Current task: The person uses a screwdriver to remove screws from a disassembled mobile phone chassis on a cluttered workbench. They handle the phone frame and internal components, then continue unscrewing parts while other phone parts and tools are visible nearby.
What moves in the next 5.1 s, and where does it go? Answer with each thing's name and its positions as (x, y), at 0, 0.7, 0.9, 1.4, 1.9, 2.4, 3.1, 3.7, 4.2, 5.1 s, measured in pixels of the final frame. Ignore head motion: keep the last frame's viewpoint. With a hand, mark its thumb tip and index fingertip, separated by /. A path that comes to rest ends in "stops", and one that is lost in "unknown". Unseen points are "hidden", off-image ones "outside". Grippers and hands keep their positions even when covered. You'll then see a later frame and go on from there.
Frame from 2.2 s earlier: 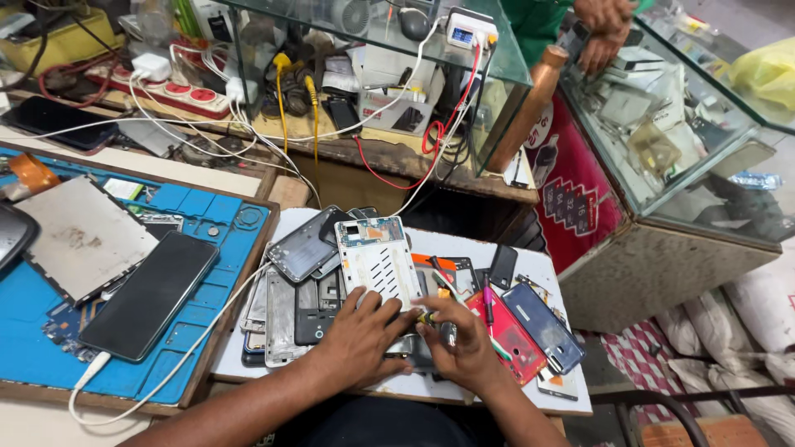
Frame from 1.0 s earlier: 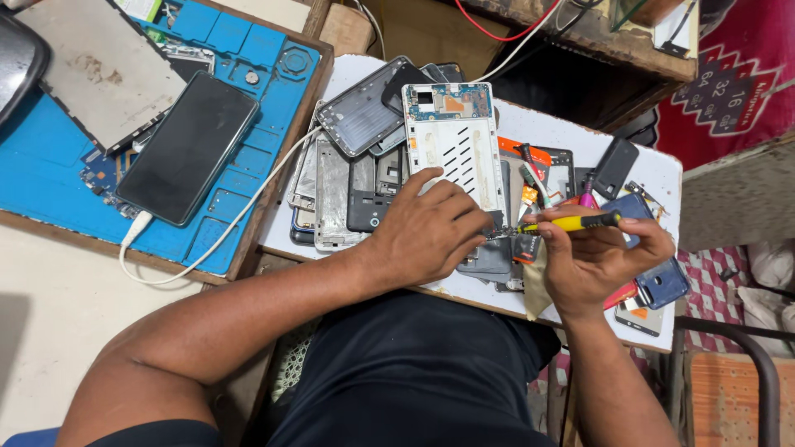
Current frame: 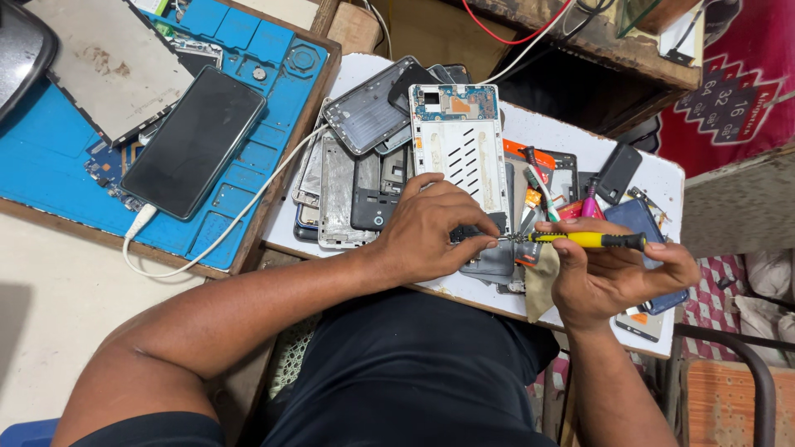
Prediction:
yellow and black screwdriver: (584, 240) (576, 240) (560, 233) (549, 227) (546, 223) (532, 222) (539, 228) (538, 231) (558, 231) (556, 233)
left hand: (490, 247)/(487, 235) (482, 253)/(488, 206) (475, 255)/(475, 212) (471, 253)/(470, 224) (470, 255)/(469, 224) (470, 255)/(469, 223) (471, 256)/(473, 224) (471, 257)/(474, 223) (480, 248)/(478, 230) (476, 240)/(477, 216)
right hand: (559, 233)/(634, 246) (548, 232)/(625, 246) (536, 234)/(607, 239) (529, 227)/(586, 230) (525, 226)/(583, 225) (518, 230)/(567, 226) (534, 230)/(574, 228) (535, 232)/(573, 229) (553, 234)/(606, 232) (550, 238)/(605, 231)

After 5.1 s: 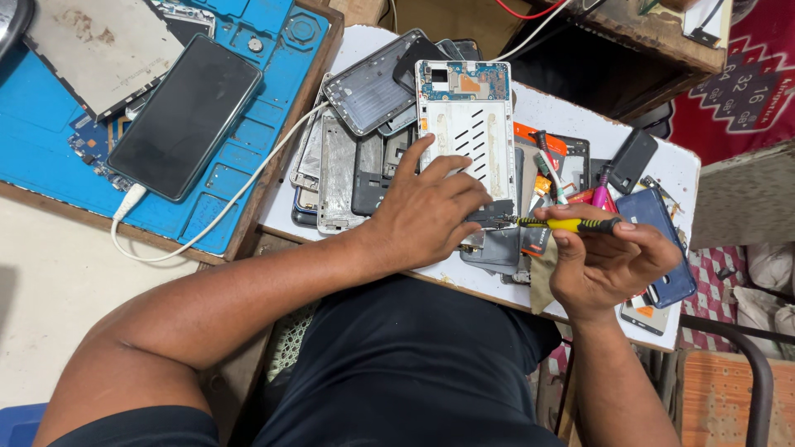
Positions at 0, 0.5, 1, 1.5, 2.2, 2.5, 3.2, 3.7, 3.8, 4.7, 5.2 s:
yellow and black screwdriver: (565, 225) (540, 223) (531, 226) (522, 229) (494, 205) (479, 187) (502, 188) (517, 191) (520, 191) (572, 175) (585, 206)
left hand: (480, 229)/(482, 203) (450, 220)/(453, 210) (443, 217)/(451, 209) (443, 219)/(452, 209) (441, 217)/(457, 207) (435, 207)/(453, 192) (476, 219)/(475, 199) (476, 211)/(480, 201) (477, 210)/(481, 200) (460, 195)/(451, 188) (476, 185)/(471, 171)
right hand: (558, 229)/(617, 224) (532, 231)/(581, 226) (521, 231)/(571, 231) (513, 232)/(558, 232) (504, 211)/(528, 189) (489, 200)/(520, 181) (489, 196)/(499, 175) (508, 197)/(521, 183) (510, 197)/(523, 184) (563, 186)/(605, 159) (570, 209)/(647, 210)

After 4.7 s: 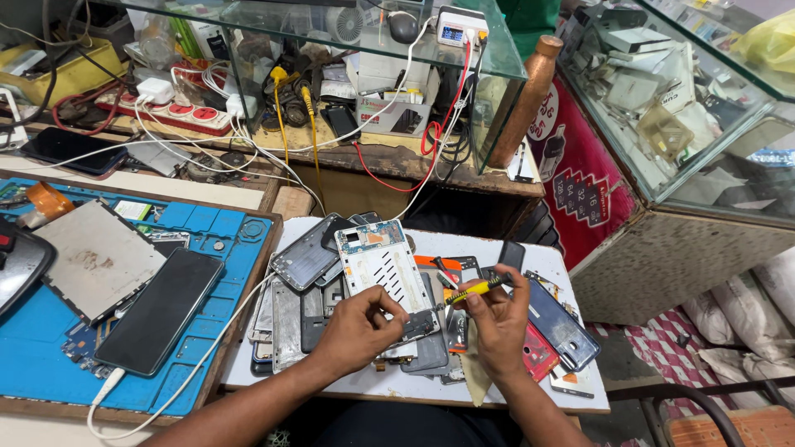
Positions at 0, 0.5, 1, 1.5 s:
yellow and black screwdriver: (476, 289) (484, 308) stops
left hand: (400, 326)/(394, 323) (409, 315)/(405, 307) (409, 312)/(407, 303) (407, 320)/(414, 310)
right hand: (472, 298)/(493, 272) (477, 313)/(522, 298) (472, 315)/(520, 306) (472, 315)/(515, 302)

